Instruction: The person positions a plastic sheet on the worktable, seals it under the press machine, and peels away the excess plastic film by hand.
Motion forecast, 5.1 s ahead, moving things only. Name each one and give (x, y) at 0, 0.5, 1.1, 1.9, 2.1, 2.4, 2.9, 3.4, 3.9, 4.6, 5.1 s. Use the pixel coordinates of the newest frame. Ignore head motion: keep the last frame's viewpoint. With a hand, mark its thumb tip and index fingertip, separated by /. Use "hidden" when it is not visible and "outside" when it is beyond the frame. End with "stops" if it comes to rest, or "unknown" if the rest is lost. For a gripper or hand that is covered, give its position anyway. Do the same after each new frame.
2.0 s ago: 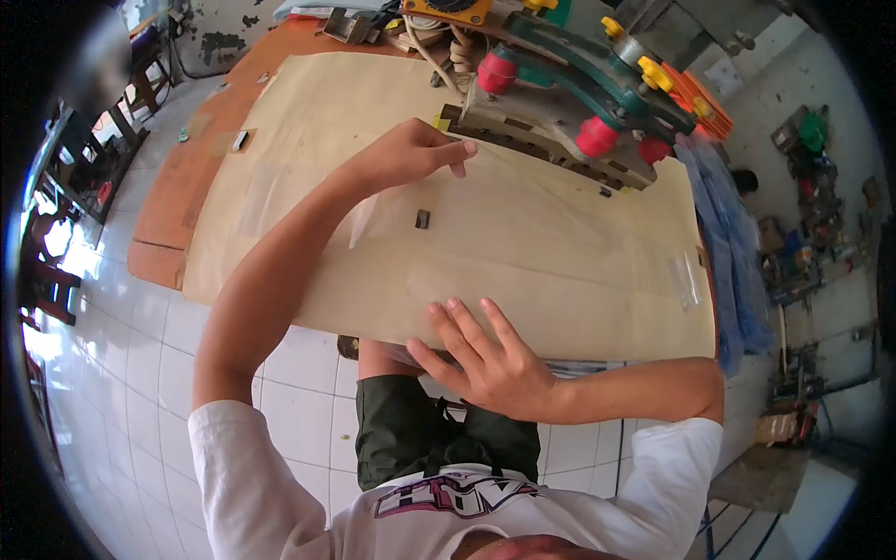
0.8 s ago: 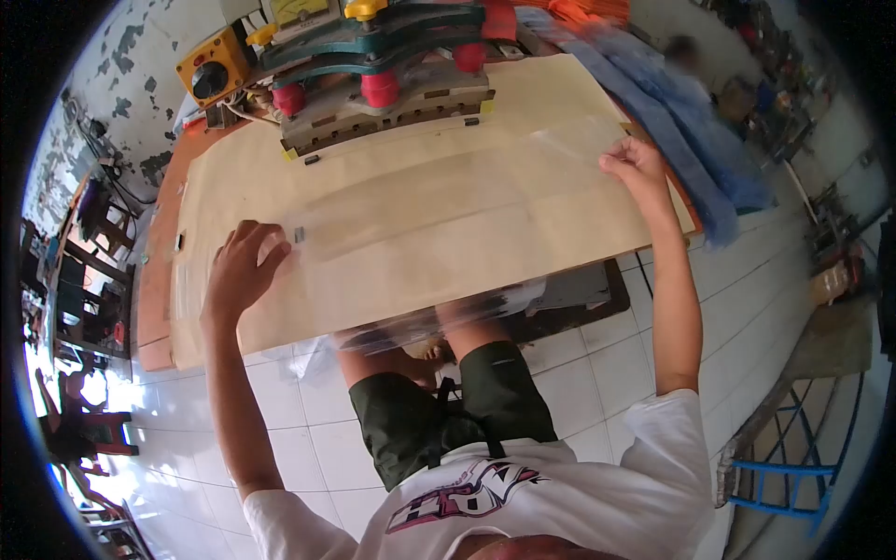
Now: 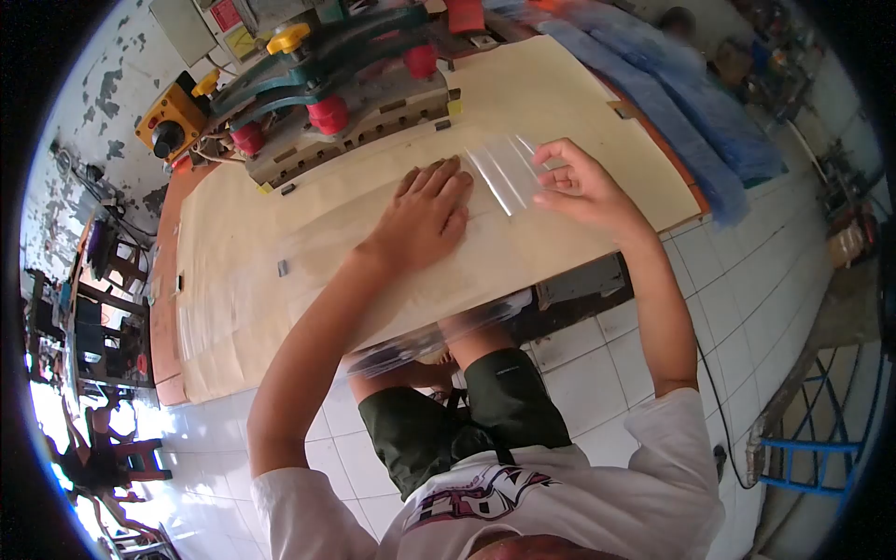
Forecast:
left hand: (461, 211)/(465, 176) (458, 213)/(464, 179) (457, 211)/(460, 177) (457, 203)/(477, 164) (457, 194)/(467, 159) (456, 193)/(459, 165) (447, 188)/(452, 156) (450, 182)/(450, 153) (446, 183)/(451, 142) (448, 186)/(463, 144) (451, 186)/(463, 145)
right hand: (539, 197)/(538, 164) (525, 167)/(512, 153) (582, 305)/(575, 299) (588, 303)/(567, 291) (573, 287)/(559, 286) (562, 292)/(554, 290) (555, 285)/(547, 288) (586, 251)/(573, 268) (580, 266)/(569, 290) (579, 269)/(575, 293) (575, 276)/(570, 291)

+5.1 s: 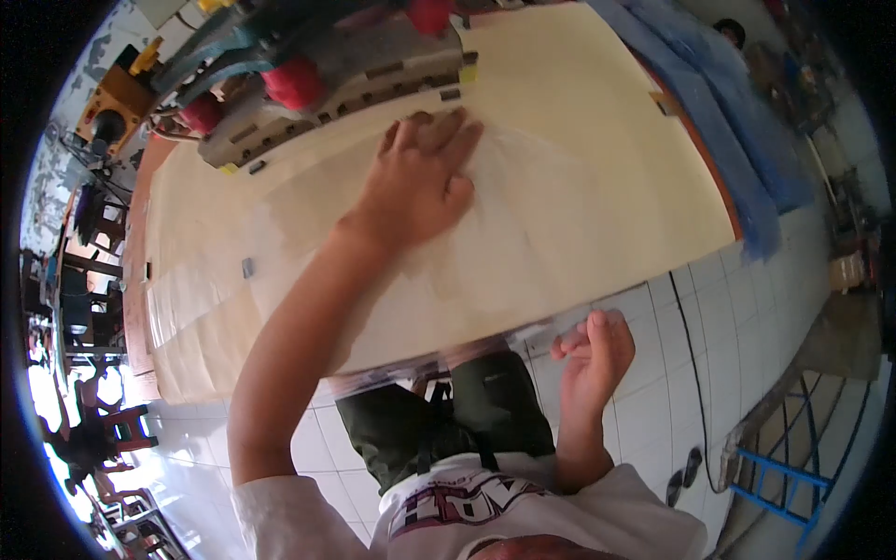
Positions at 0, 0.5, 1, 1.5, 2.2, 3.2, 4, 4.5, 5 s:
clear plastic sheet: (417, 273) (425, 277) (424, 283) (426, 278) (423, 270) (423, 279) (418, 274) (369, 309) (331, 287)
left hand: (455, 177)/(475, 125) (456, 171)/(477, 127) (453, 170)/(479, 124) (453, 171)/(476, 126) (453, 178)/(476, 123) (458, 178)/(482, 130) (458, 174)/(475, 122) (463, 192)/(455, 139) (465, 250)/(441, 183)
right hand: (598, 313)/(588, 327) (584, 319)/(576, 318) (580, 328)/(568, 324) (583, 323)/(571, 333) (583, 325)/(576, 334) (589, 320)/(581, 329) (626, 328)/(613, 322) (501, 300)/(500, 253) (481, 247)/(481, 190)

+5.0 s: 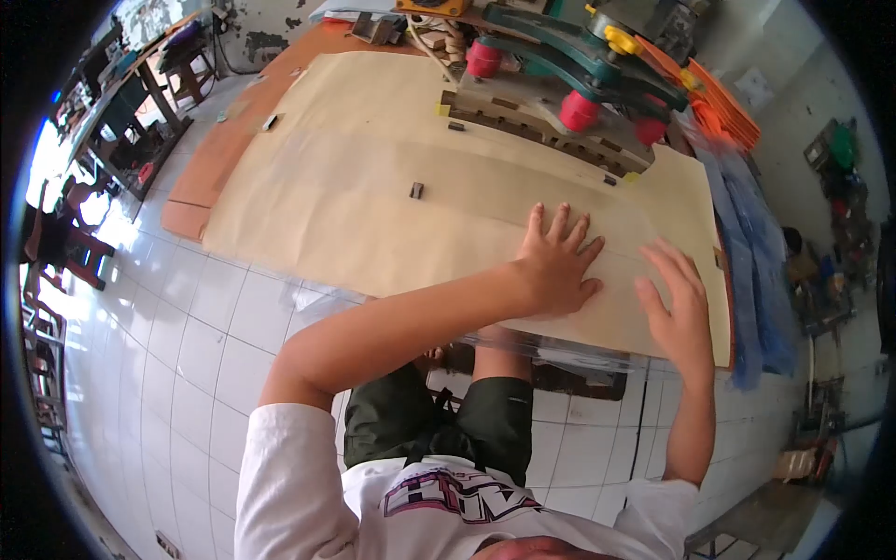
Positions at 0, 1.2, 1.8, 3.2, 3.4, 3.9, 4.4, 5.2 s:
clear plastic sheet: (476, 252) (506, 251) (543, 244) (535, 269) (542, 266) (550, 261) (556, 283) hidden
left hand: (600, 280)/(599, 233) (346, 119)/(339, 107) (377, 117)/(374, 99) (457, 333)/(468, 329) (461, 332)/(469, 331) (456, 333)/(473, 323) (457, 332)/(474, 324) (445, 279)/(458, 262)
right hand: (639, 277)/(645, 249) (514, 184)/(521, 153) (524, 178)/(522, 157) (528, 173)/(524, 157) (527, 172)/(519, 155) (529, 171)/(518, 153) (556, 304)/(540, 253) unknown

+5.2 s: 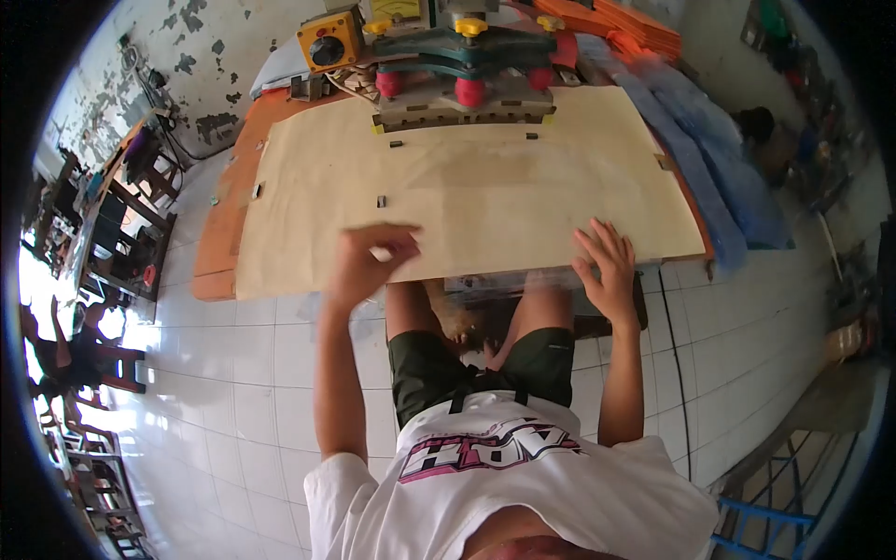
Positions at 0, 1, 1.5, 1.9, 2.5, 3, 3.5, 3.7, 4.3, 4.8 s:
clear plastic sheet: hidden (509, 210) (509, 187) (495, 197) (493, 199) (486, 200) (490, 203) (491, 201) (485, 209) (483, 153)
left hand: (409, 249)/(412, 235) (442, 234)/(438, 218) (442, 233)/(437, 218) (439, 235)/(434, 219) (439, 235)/(433, 218) (442, 234)/(435, 218) (444, 244)/(439, 227) (436, 244)/(432, 230) (303, 189)/(282, 185) (503, 198)/(484, 129)

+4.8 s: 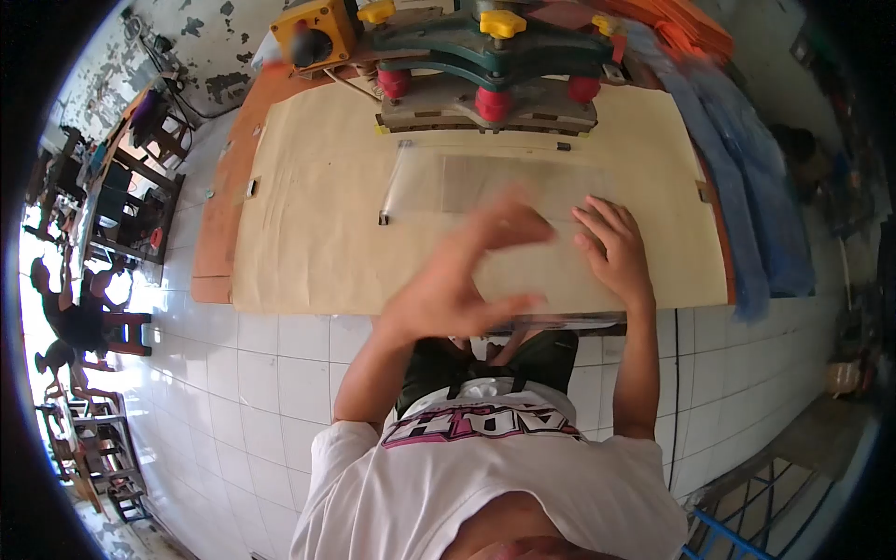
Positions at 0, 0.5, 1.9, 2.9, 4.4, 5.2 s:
clear plastic sheet: (504, 189) (517, 239) (531, 241) (525, 234) (543, 244) (553, 243)
left hand: (520, 277)/(507, 190) (389, 230)/(401, 181) (555, 232)/(551, 202) (552, 227)/(549, 198) (455, 256)/(455, 236) (450, 251)/(460, 249)
right hand: (581, 238)/(579, 212) (583, 237)/(581, 213) (623, 202)/(628, 184) (598, 170)/(596, 166) (660, 236)/(658, 205) (665, 229)/(661, 215)

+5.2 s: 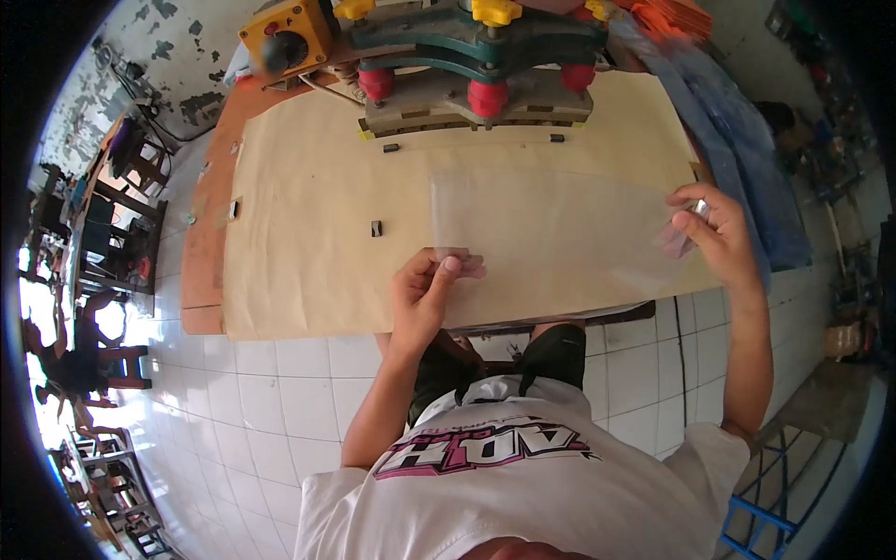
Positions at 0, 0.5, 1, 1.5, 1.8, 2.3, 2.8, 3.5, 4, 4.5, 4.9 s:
clear plastic sheet: (560, 241) (571, 250) (577, 260) (570, 264) (566, 263) (676, 234) (759, 129) (741, 135) stops
left hand: (453, 259)/(463, 256) (473, 249)/(465, 199) (479, 233)/(454, 186) (474, 233)/(455, 197) (470, 237)/(449, 201) (516, 278)/(481, 212) (538, 320)/(533, 256) (546, 308)/(527, 258) (539, 309)/(523, 261) (531, 316)/(519, 271) (531, 312)/(520, 271)
right hand: (675, 219)/(669, 203) (684, 228)/(679, 217) (680, 241)/(682, 237) (677, 253)/(667, 239) (680, 252)/(667, 234) (774, 235)/(760, 221) (847, 177)/(842, 167) (724, 111)/(734, 122) (784, 160)/(782, 170) (788, 238)/(796, 243) (789, 239)/(795, 244)

